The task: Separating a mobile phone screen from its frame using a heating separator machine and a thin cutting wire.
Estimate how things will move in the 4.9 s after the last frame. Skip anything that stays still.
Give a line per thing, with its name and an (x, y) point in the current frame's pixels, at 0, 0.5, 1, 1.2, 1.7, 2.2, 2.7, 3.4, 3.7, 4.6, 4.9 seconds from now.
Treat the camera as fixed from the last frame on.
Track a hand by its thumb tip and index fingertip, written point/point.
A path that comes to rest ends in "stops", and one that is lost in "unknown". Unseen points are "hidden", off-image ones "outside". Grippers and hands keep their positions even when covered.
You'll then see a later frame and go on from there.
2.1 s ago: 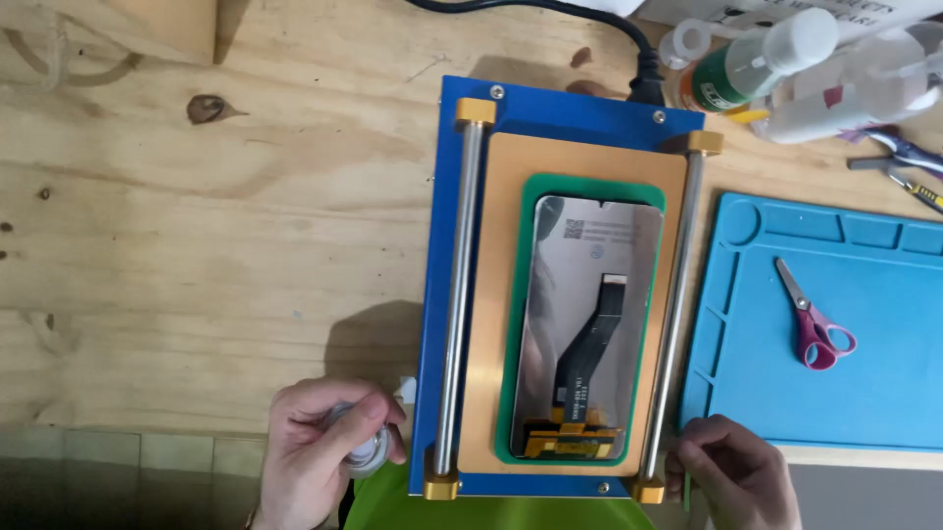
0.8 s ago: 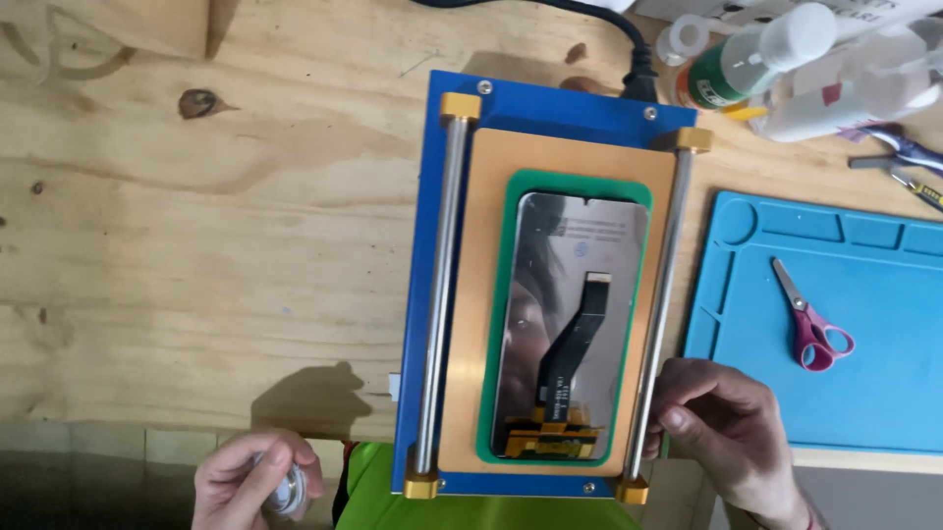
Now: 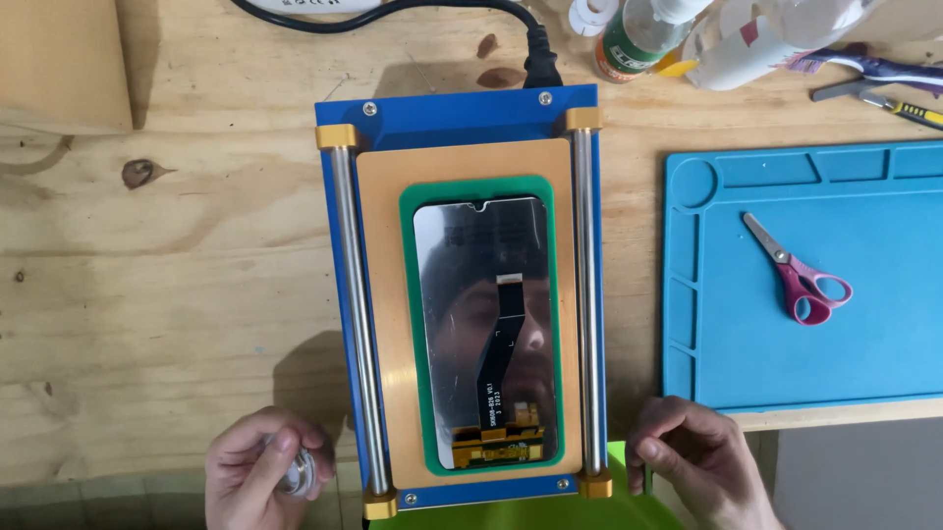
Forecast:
small spool of cutting wire: (293, 468) (312, 446) (322, 458) (317, 473) (306, 523) outside (239, 503) (286, 450) (292, 440) (305, 480) (285, 498)
thin green wire handle: (645, 477) (649, 485) (699, 460) (699, 433) (677, 409) (646, 423) (633, 438) (660, 464) (661, 481) (689, 447) (676, 432)
left hand: (287, 435)/(313, 446) (317, 416)/(336, 419) (328, 419)/(348, 432) (323, 438)/(342, 438) (313, 485)/(331, 488) (295, 494)/(320, 504) (221, 477)/(245, 470) (275, 422)/(300, 417) (314, 422)/(318, 407) (306, 450)/(328, 452) (283, 471)/(306, 468)
right hand: (641, 444)/(636, 452) (645, 461)/(639, 475) (695, 426)/(687, 430) (696, 399)/(694, 404) (672, 375)/(671, 376) (639, 393)/(638, 390) (628, 412)/(620, 413) (654, 434)/(649, 442) (659, 455)/(657, 463) (677, 428)/(670, 410) (664, 408)/(660, 401)

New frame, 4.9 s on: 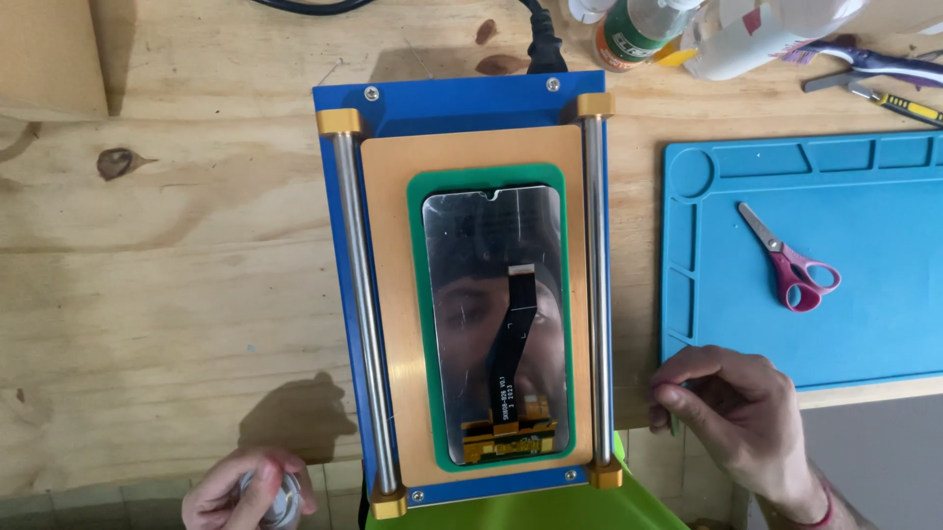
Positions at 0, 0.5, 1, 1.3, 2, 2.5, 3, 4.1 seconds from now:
small spool of cutting wire: (277, 501) (276, 491) (299, 457) (313, 460) (320, 507) outside (282, 499) (324, 488)
thin green wire handle: (673, 420) (654, 447) (655, 482) (669, 473) (679, 411) (647, 413) (654, 442) (686, 452)
left hand: (275, 472)/(298, 468) (269, 463)/(294, 463) (300, 430)/(322, 432) (304, 426)/(343, 432) (317, 467)/(348, 470) (284, 502)/(321, 498) (269, 473)/(304, 470) (331, 447)/(361, 459)
right hand: (662, 397)/(657, 389) (646, 421)/(642, 427) (644, 452)/(642, 460) (661, 444)/(659, 452) (679, 381)/(678, 383) (643, 384)/(639, 387) (646, 413)/(643, 418) (677, 418)/(677, 427)

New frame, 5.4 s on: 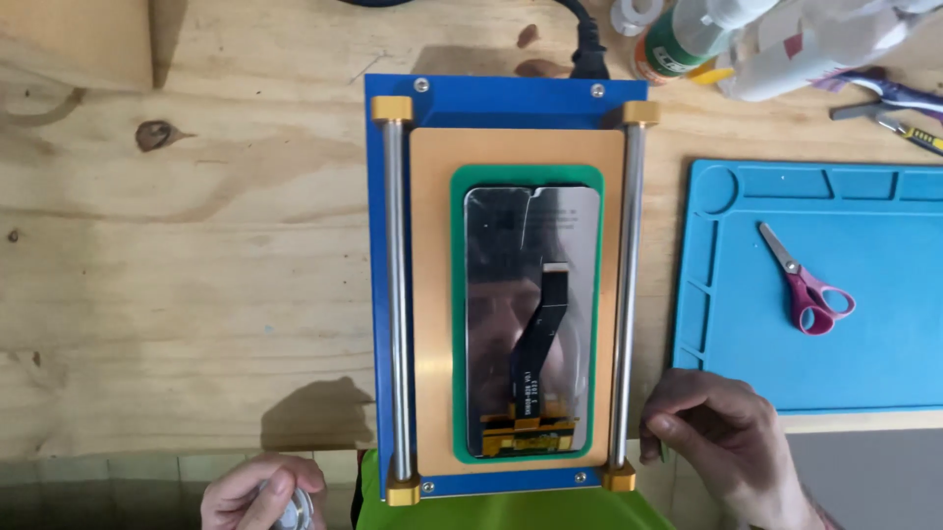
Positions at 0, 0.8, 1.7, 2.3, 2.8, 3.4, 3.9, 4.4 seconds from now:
small spool of cutting wire: (290, 511) (325, 439) (330, 500) (295, 529) (259, 516) (309, 461) (326, 451) (320, 484)
thin green wire handle: (663, 448) (665, 496) (698, 418) (664, 410) (657, 445) (659, 489) (685, 497) (703, 447)
left hand: (289, 477)/(316, 484) (327, 403)/(350, 412) (338, 461)/(360, 464) (308, 482)/(330, 505) (251, 483)/(286, 484) (299, 429)/(332, 438) (339, 411)/(355, 420) (326, 445)/(343, 441)
right hand: (652, 420)/(649, 427) (657, 465)/(655, 482) (696, 389)/(695, 392) (662, 384)/(657, 381) (649, 414)/(645, 421) (647, 454)/(646, 463) (675, 465)/(675, 474) (692, 416)/(686, 422)

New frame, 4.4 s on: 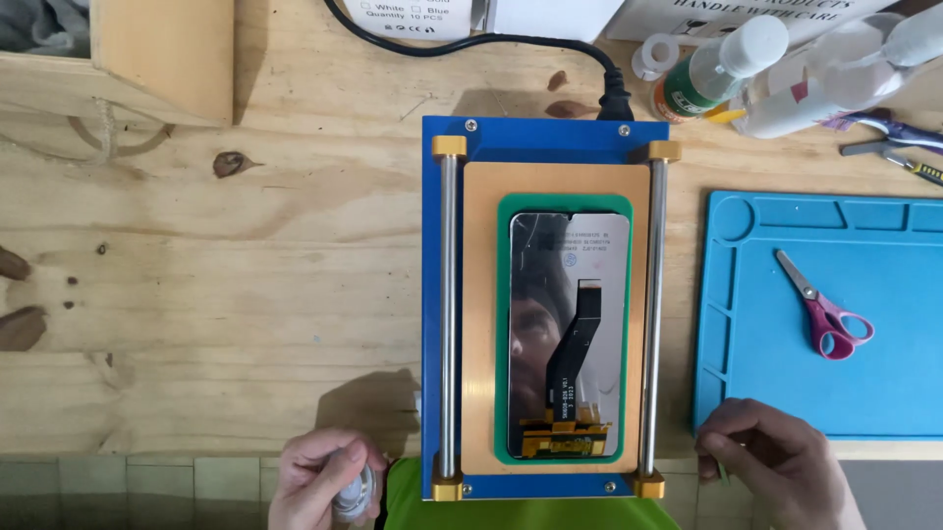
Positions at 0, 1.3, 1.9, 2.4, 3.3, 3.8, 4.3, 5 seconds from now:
small spool of cutting wire: (352, 490) (325, 492) (357, 456) (377, 461) (345, 515) (321, 522) (316, 509) (362, 452)
thin green wire handle: (722, 470) (680, 484) (674, 518) (717, 490) (697, 426) (688, 447) (677, 473) (677, 510)
left hand: (358, 453)/(374, 449) (327, 454)/(346, 474) (364, 413)/(380, 433) (391, 424)/(408, 441) (363, 477)/(377, 488) (327, 478)/(345, 499) (317, 469)/(342, 489) (376, 413)/(390, 439)
right hand: (710, 439)/(704, 445) (671, 453)/(665, 461) (669, 485)/(668, 501) (714, 458)/(716, 465) (693, 399)/(692, 397) (669, 423)/(659, 425) (672, 452)/(660, 452) (671, 484)/(665, 491)

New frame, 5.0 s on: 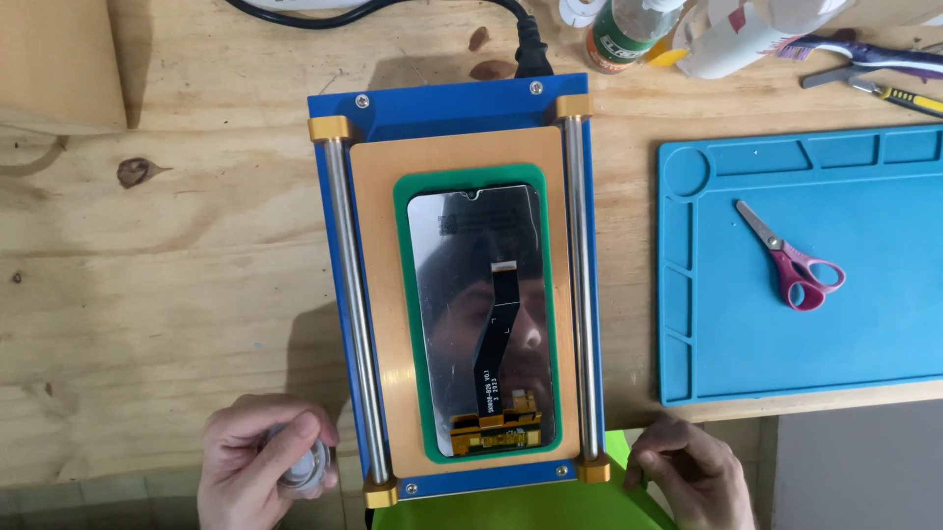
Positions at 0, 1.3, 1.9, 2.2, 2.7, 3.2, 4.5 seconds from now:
small spool of cutting wire: (299, 459) (282, 525) outside outside outside (257, 465) (312, 413)
thin green wire handle: (645, 478) (674, 434) (639, 421) (621, 435) (631, 457) (641, 479) hidden
left hand: (311, 418)/(332, 441) (320, 479)/(353, 494) (308, 491)/(332, 509) (252, 498)/(280, 492) (181, 495)/(227, 494) (236, 433)/(271, 427) (329, 404)/(315, 394)
right hand: (639, 453)/(634, 460) (671, 406)/(665, 401) (639, 396)/(629, 391) (615, 411)/(613, 414) (621, 436)/(618, 441) (637, 454)/(630, 457) (683, 352)/(681, 342)

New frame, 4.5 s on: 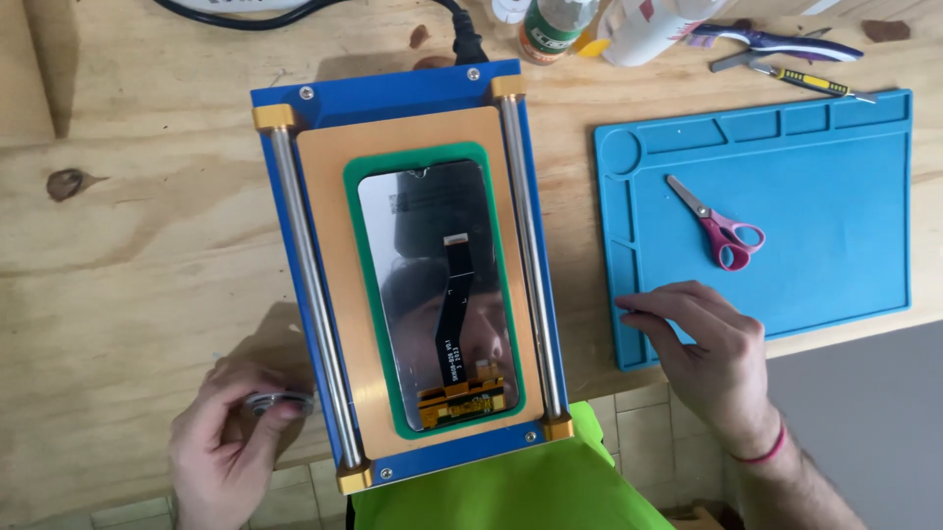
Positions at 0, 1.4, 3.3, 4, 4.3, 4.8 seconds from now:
small spool of cutting wire: (276, 400) (305, 373) stops
thin green wire handle: hidden hidden hidden (612, 509) (610, 484) (622, 499)
small metal cap: hidden hidden hidden hidden (654, 268) (686, 206)
left hand: (295, 400)/(279, 391) (628, 510)/(622, 525) outside (620, 510)/outside (624, 486)/(621, 514) (631, 518)/(625, 527)
right hand: (631, 314)/(627, 304) outside/(653, 522) outside (722, 467)/(697, 462) (646, 256)/(651, 260) (680, 517)/(628, 479)

